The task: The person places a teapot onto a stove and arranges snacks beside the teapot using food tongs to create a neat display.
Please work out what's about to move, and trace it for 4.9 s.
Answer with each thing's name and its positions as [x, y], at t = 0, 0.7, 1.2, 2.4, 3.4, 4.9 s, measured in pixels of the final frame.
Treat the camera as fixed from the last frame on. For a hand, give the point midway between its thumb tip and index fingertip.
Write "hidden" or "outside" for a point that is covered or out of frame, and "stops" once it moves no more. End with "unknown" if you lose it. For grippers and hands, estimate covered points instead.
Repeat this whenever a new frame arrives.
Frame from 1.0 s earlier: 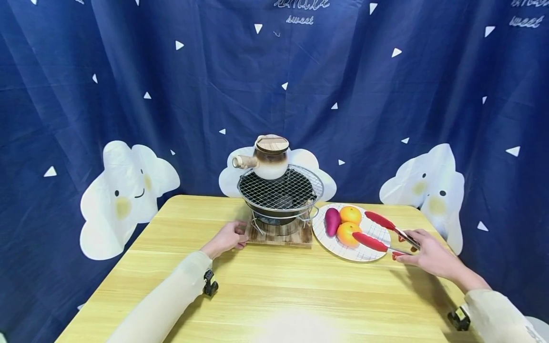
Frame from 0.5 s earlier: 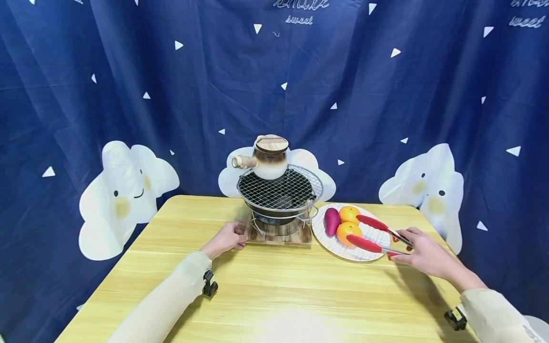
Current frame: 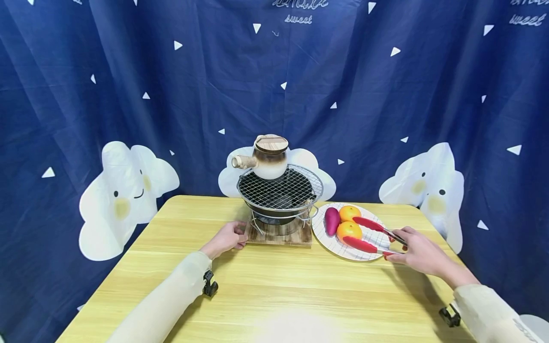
red-tipped metal food tongs: [382, 240] [379, 241] [380, 241] [383, 224] [380, 200] [348, 177]
orange: [349, 233] [349, 233] [350, 233] [351, 217] [348, 194] [320, 173]
right hand: [387, 246] [386, 246] [387, 247] [391, 231] [389, 207] [356, 182]

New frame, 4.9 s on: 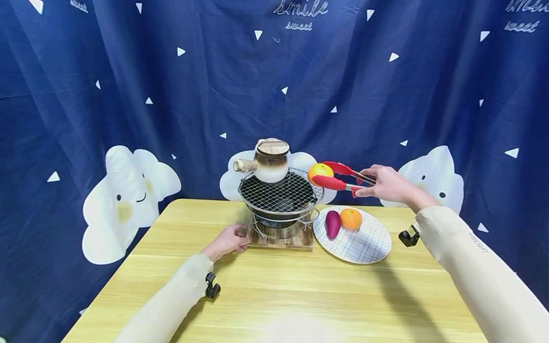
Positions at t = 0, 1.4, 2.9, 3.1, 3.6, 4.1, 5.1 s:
red-tipped metal food tongs: [348, 179] [330, 175] [327, 174] [327, 174] [335, 175] [350, 181] [374, 201]
orange: [321, 175] [305, 173] stops
right hand: [356, 184] [336, 177] [334, 177] [334, 177] [344, 180] [358, 187] [380, 206]

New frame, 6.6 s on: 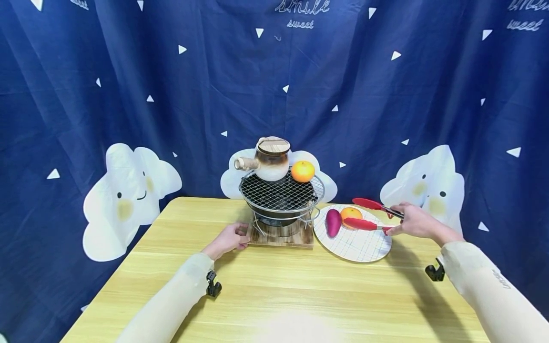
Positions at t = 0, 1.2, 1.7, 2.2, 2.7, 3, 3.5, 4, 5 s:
orange: [352, 217] [352, 217] [352, 217] [352, 216] [351, 217] [353, 217] [355, 217] [357, 215] [359, 206]

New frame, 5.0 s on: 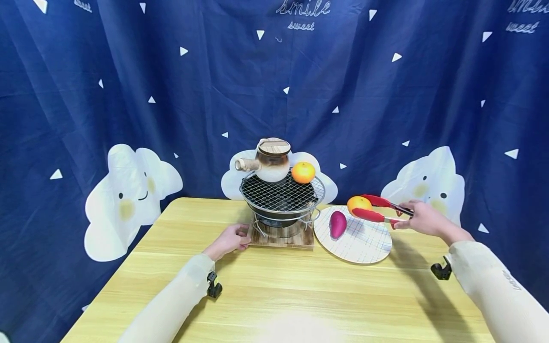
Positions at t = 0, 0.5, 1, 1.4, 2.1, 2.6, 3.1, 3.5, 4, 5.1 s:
red-tipped metal food tongs: [388, 212] [386, 203] [382, 198] [379, 193] [365, 187] [355, 186] [344, 186] [342, 186] [336, 186] [348, 186]
orange: [359, 207] [356, 200] [350, 195] [346, 189] [331, 185] [322, 185] [312, 186] [310, 186] [306, 186] [306, 186]
right hand: [396, 217] [394, 209] [391, 203] [387, 197] [374, 190] [362, 190] [351, 189] [348, 190] [344, 189] [356, 190]

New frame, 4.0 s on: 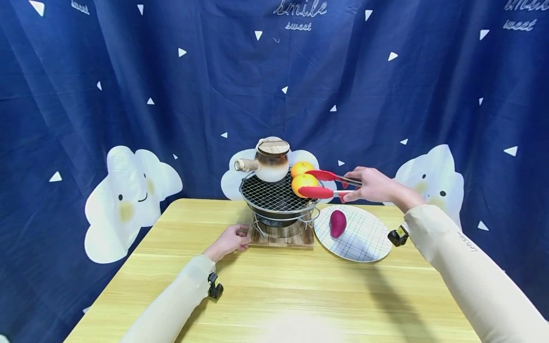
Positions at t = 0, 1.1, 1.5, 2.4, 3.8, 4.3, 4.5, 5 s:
red-tipped metal food tongs: [335, 186] [347, 186] [360, 188] [374, 204] [370, 222] [367, 225] [365, 225] [362, 224]
right hand: [343, 189] [355, 190] [366, 194] [382, 210] [374, 232] [373, 238] stops

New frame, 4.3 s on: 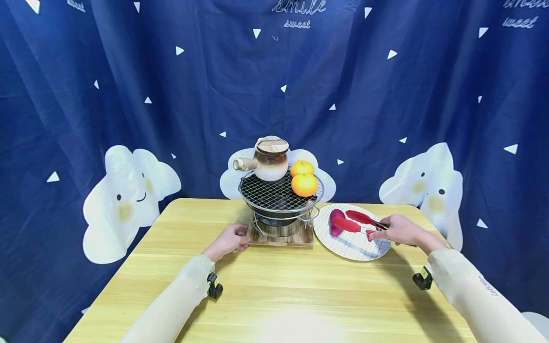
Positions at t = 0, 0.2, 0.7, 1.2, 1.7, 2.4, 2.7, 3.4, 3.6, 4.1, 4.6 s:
red-tipped metal food tongs: [366, 224] [365, 224] [361, 223] [360, 224] [359, 224] [362, 223] [366, 220] [377, 211] [379, 210] [384, 202] [383, 194]
purple sweet potato: [336, 223] [336, 223] [336, 223] [333, 222] [331, 222] [333, 221] [336, 218] [344, 210] [346, 207] [349, 200] [347, 192]
right hand: [373, 237] [372, 238] [369, 238] [366, 238] [366, 237] [368, 235] [372, 231] [385, 220] [386, 219] [391, 213] [392, 202]

